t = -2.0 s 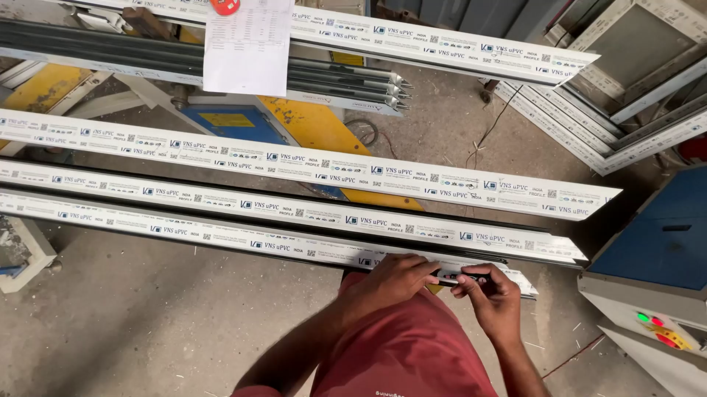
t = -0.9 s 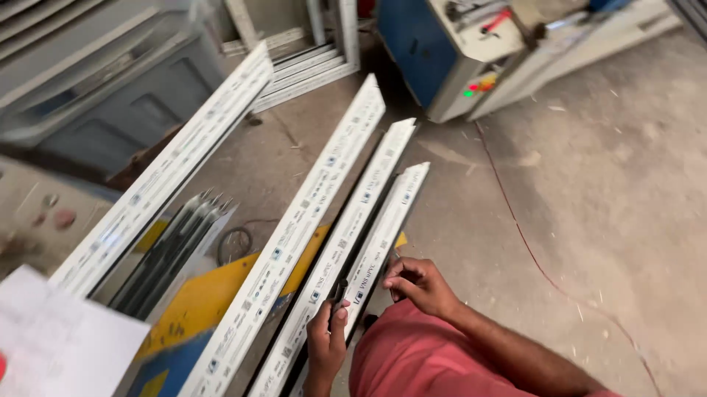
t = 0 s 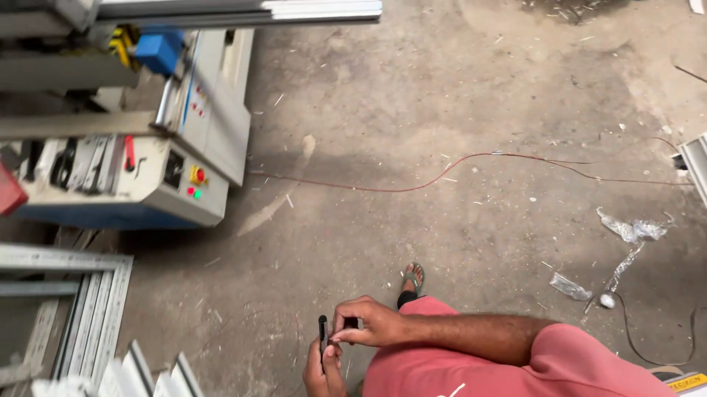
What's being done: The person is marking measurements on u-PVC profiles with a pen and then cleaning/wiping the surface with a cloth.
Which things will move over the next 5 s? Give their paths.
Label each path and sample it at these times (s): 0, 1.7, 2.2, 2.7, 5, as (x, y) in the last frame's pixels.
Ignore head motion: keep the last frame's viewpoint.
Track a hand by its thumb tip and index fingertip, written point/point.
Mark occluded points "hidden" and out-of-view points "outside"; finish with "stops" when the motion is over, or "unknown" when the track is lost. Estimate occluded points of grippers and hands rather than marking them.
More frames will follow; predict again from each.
black and grey marker pen: (323, 335) hidden outside outside outside
right hand: (336, 337)/(340, 334) outside outside outside outside

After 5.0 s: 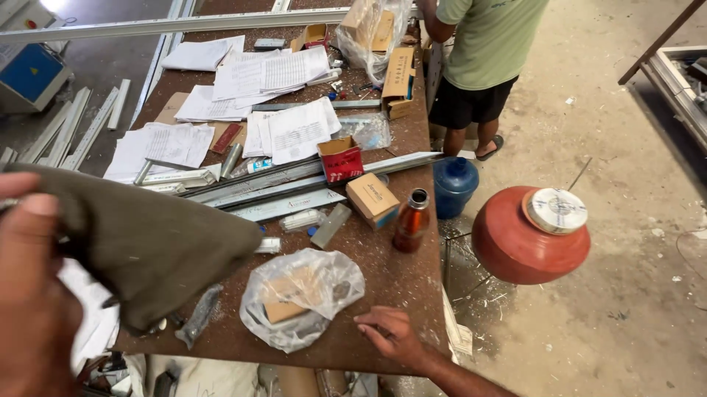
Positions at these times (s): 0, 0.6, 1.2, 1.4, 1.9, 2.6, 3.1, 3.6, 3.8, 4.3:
black and grey marker pen: (7, 205) (560, 377) (394, 231) (398, 226) (419, 261) (378, 268) (463, 285) (548, 301) (650, 272) (551, 191)
olive green cloth: (144, 243) outside outside (568, 366) (570, 356) (533, 336) (567, 358) (652, 303) (622, 290) (570, 257)
copper-coloured metal bottle: (412, 222) (412, 222) (405, 210) (407, 207) (443, 236) (384, 246) (373, 249) (284, 290) (284, 290) hidden
left hand: (97, 222)/(87, 211) outside/(607, 388) (429, 235)/(394, 217) (432, 228)/(395, 206) (430, 266)/(412, 223) (411, 274)/(378, 244) (399, 274)/(368, 251) (564, 301)/(562, 299) (647, 271)/(653, 267) (549, 195)/(543, 190)
right hand: (363, 328)/(361, 321) outside/(646, 384) (655, 371)/(642, 356) (633, 369)/(620, 351) (620, 342)/(632, 310) (565, 321)/(574, 286) (611, 330)/(625, 305) (673, 281)/(681, 271) (628, 276)/(623, 270) (570, 240)/(557, 237)

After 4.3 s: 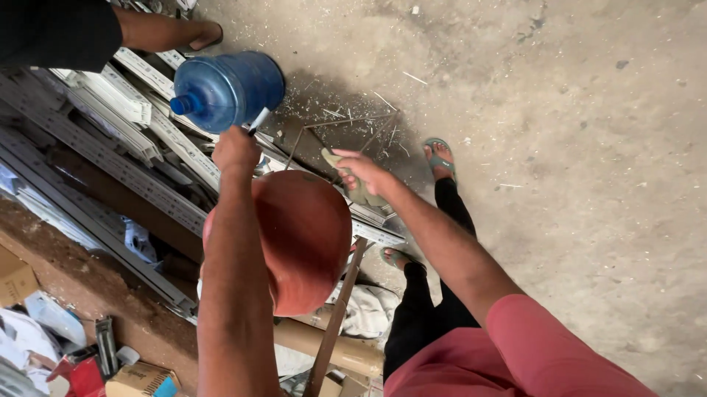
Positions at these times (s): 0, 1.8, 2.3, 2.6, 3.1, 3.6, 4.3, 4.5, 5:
black and grey marker pen: (257, 121) (453, 266) outside outside outside outside (310, 142) (271, 128) (275, 130)
olive green cloth: (356, 180) outside outside outside hidden hidden (602, 165) (389, 122) (322, 153)
left hand: (259, 140)/(248, 136) (464, 283)/(453, 280) outside outside outside outside (299, 166)/(302, 166) (260, 144)/(263, 143) (264, 149)/(265, 148)
right hand: (337, 165)/(332, 150) outside outside unknown

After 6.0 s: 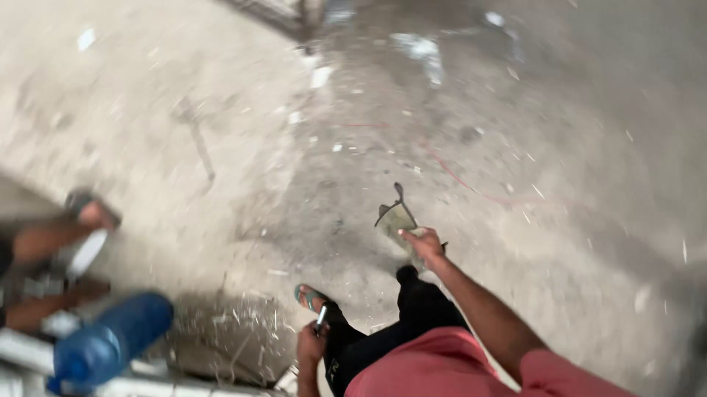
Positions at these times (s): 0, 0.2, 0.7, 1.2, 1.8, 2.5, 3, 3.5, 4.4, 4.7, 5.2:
black and grey marker pen: (320, 320) (371, 253) (664, 159) outside outside outside outside outside outside outside outside
olive green cloth: (398, 222) (578, 264) (569, 309) outside outside outside outside outside outside outside outside
left hand: (326, 323)/(323, 322) (384, 264)/(381, 264) (668, 167)/(658, 167) outside outside outside outside outside outside outside outside
right hand: (399, 232)/(408, 236) (560, 255)/(561, 258) (594, 307)/(577, 305) unknown

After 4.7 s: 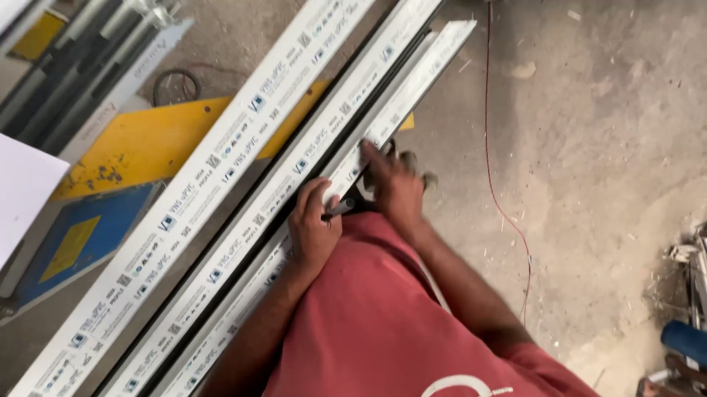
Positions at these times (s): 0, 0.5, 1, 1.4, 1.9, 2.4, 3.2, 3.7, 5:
black and grey marker pen: (338, 208) (330, 199) (308, 218) (296, 180) (314, 156) (311, 168) stops
olive green cloth: (400, 168) (375, 183) (386, 209) (451, 120) (400, 49) (426, 15) (415, 64) (415, 58) (404, 46)
white uPVC profile with black gasket: (324, 201) (318, 202) (338, 196) stops
white uPVC profile with black gasket: (282, 190) (282, 190) (275, 209) (289, 183) (326, 125) (328, 126) (332, 119) (335, 127) (325, 129)
left hand: (334, 193)/(327, 179) (330, 200)/(324, 181) (304, 227)/(294, 209) (304, 188)/(279, 173) (321, 145)/(294, 137) (323, 154)/(295, 145) (324, 146)/(296, 137) (326, 151)/(297, 141) (322, 148)/(296, 135)
right hand: (390, 160)/(372, 132) (394, 152)/(375, 128) (410, 172)/(405, 142) (486, 72)/(491, 26) (423, 45)/(405, 20) (426, 44)/(411, 13) (419, 65)/(415, 41) (414, 71)/(406, 41) (412, 36)/(413, 30)

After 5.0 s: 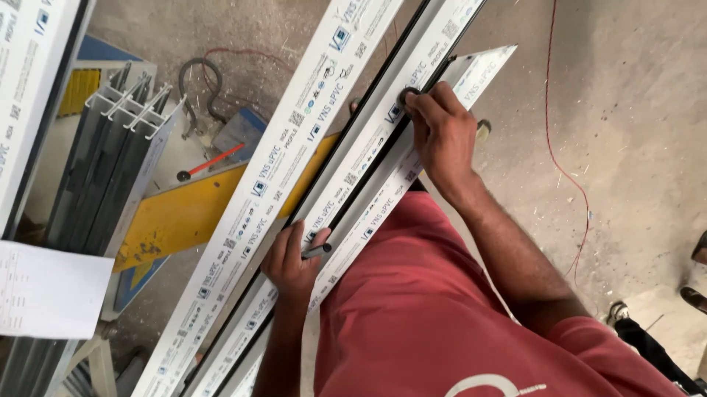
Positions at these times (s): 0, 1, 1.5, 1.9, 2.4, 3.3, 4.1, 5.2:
olive green cloth: (411, 101) (419, 86) (404, 117) (432, 90) (444, 59) (447, 90) (490, 115) (459, 93)
right hand: (420, 89)/(422, 81) (423, 86)/(419, 87) (412, 98)/(416, 104) (426, 75)/(439, 67) (439, 47)/(440, 59) (435, 69)/(440, 77) (421, 47)/(431, 60) (456, 30)/(461, 34)

